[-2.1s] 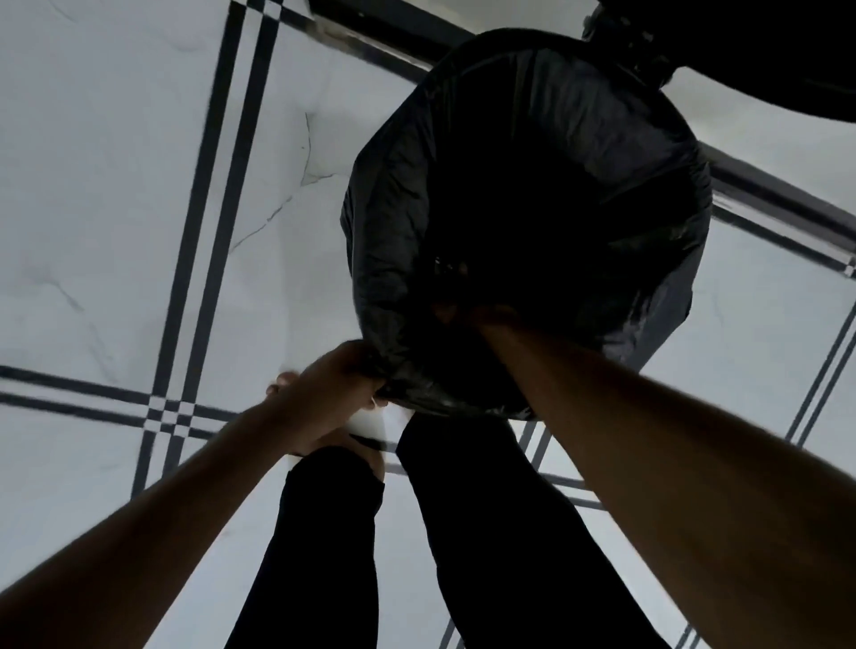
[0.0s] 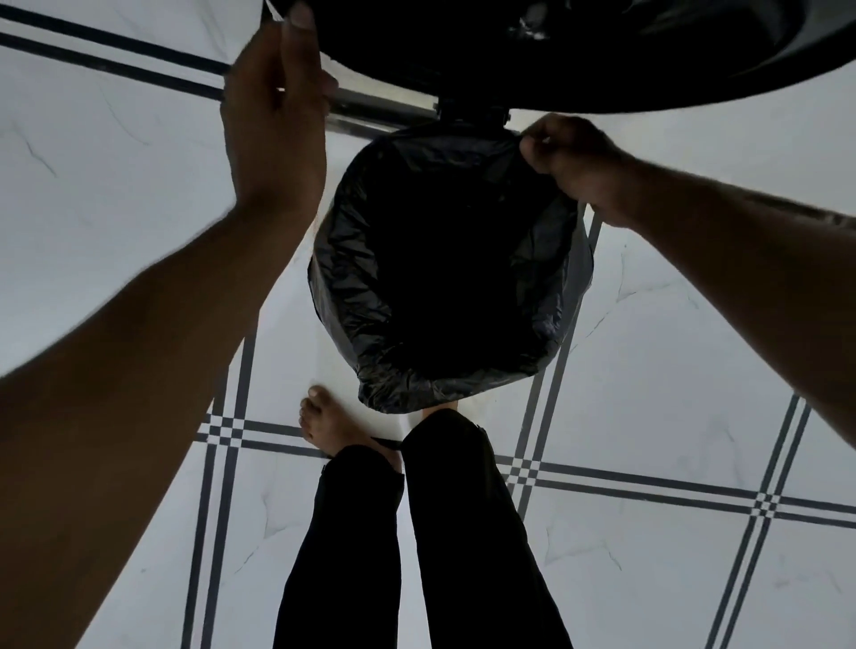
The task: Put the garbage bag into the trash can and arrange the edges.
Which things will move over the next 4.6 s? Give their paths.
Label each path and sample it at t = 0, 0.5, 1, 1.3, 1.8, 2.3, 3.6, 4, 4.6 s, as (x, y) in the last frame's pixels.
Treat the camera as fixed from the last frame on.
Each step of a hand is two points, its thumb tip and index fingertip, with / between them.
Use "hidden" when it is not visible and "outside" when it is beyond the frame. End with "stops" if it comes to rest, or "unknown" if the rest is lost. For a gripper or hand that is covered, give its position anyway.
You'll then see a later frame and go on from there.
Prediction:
black garbage bag: hidden (452, 267) (454, 266) (455, 264) (454, 261) (449, 253) stops

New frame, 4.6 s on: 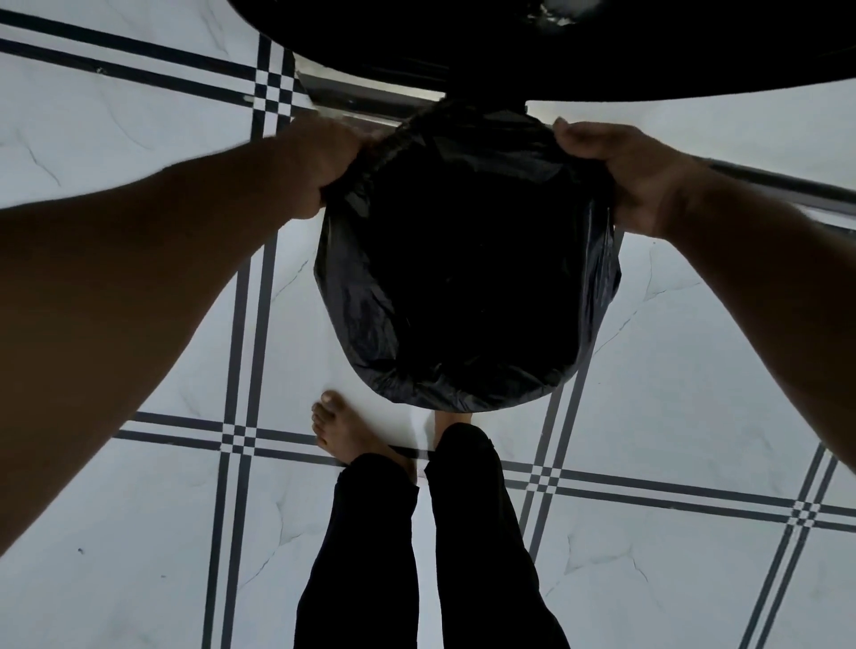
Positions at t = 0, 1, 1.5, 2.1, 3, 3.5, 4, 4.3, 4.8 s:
left hand: (319, 375)/(309, 374) (332, 92)/(377, 164) (342, 159)/(361, 200) (353, 159)/(369, 182) (328, 133)/(335, 144) (326, 368)/(309, 364) (327, 182)/(345, 223) (323, 190)/(352, 228) (319, 188)/(348, 225)
right hand: (551, 131)/(530, 152) (587, 103)/(557, 178) (568, 205)/(588, 164) (569, 129)/(565, 189) (567, 137)/(551, 150) (569, 126)/(548, 155) (593, 202)/(590, 205) (584, 190)/(583, 224) (584, 188)/(586, 221)

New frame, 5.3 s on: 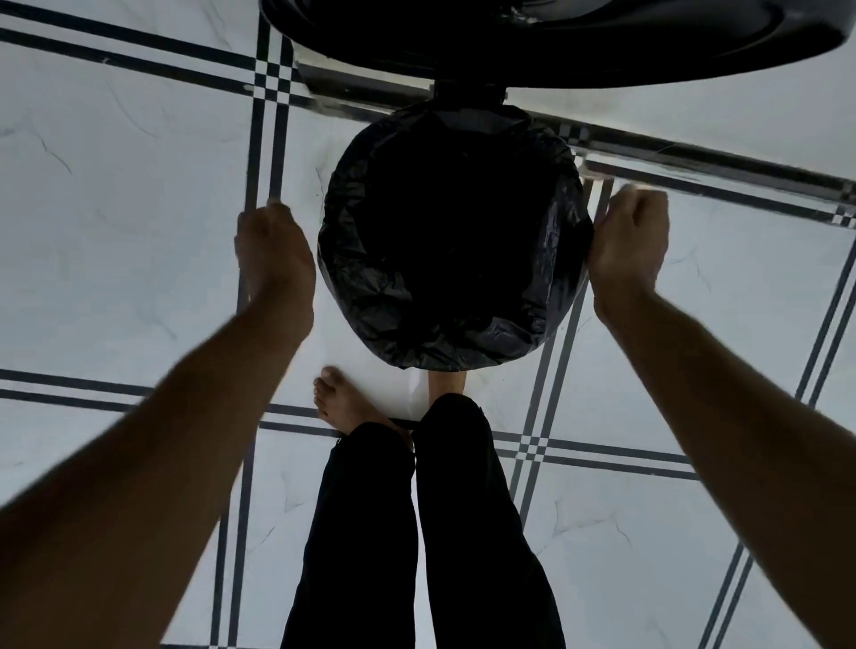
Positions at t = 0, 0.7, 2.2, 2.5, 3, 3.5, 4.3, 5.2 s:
left hand: (278, 210)/(307, 222) (329, 283)/(345, 274) (277, 252)/(343, 258) (292, 260)/(348, 260) (281, 257)/(339, 263) (291, 206)/(343, 226) (313, 170)/(342, 205) (331, 87)/(367, 147)
right hand: (631, 185)/(611, 205) (585, 269)/(555, 279) (643, 256)/(603, 271) (624, 251)/(596, 251) (627, 257)/(595, 252) (623, 240)/(575, 255) (597, 167)/(559, 203) (533, 136)/(526, 148)

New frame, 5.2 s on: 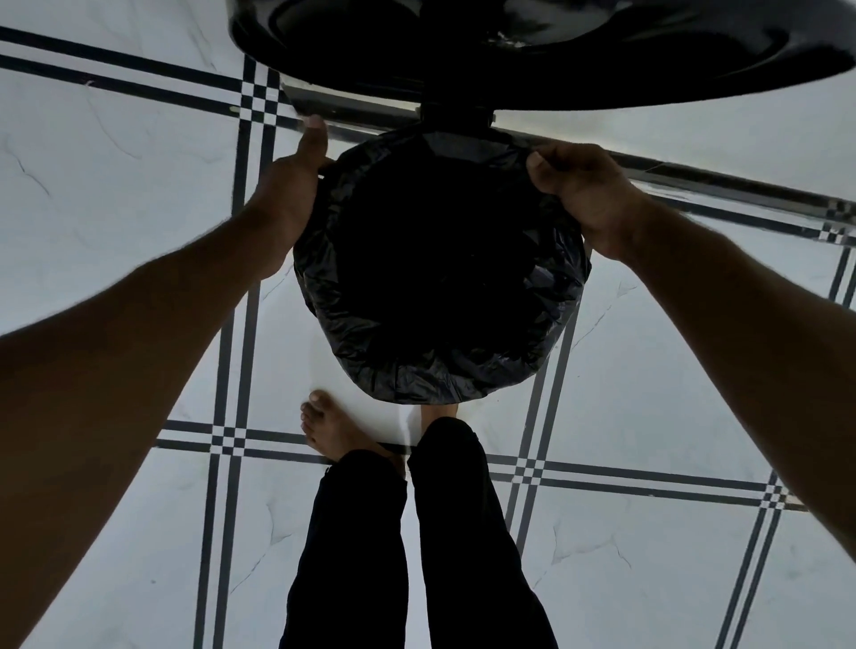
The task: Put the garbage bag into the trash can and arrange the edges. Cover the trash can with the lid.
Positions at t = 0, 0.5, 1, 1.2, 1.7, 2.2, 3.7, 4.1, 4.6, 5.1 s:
black garbage bag: (441, 264) (441, 265) (441, 263) (439, 264) (440, 264) (440, 264) (438, 265) (458, 292) (458, 292) hidden
black trash can lid: (535, 40) (535, 40) (535, 40) (535, 40) (535, 40) (535, 40) (535, 40) (535, 40) (527, 142) (459, 277)
left hand: (315, 110)/(353, 170) (294, 125)/(334, 185) (311, 192)/(324, 222) (299, 183)/(323, 222) (303, 189)/(323, 219) (293, 197)/(317, 226) (274, 215)/(310, 226) (241, 136)/(227, 89) (347, 230)/(355, 179) (376, 380)/(337, 345)
right hand: (522, 158)/(516, 171) (522, 160)/(509, 159) (579, 190)/(567, 213) (572, 201)/(550, 234) (576, 200)/(546, 231) (579, 184)/(538, 230) (592, 200)/(575, 212) (650, 226)/(718, 161) (701, 310)/(699, 205) (515, 415)/(512, 374)

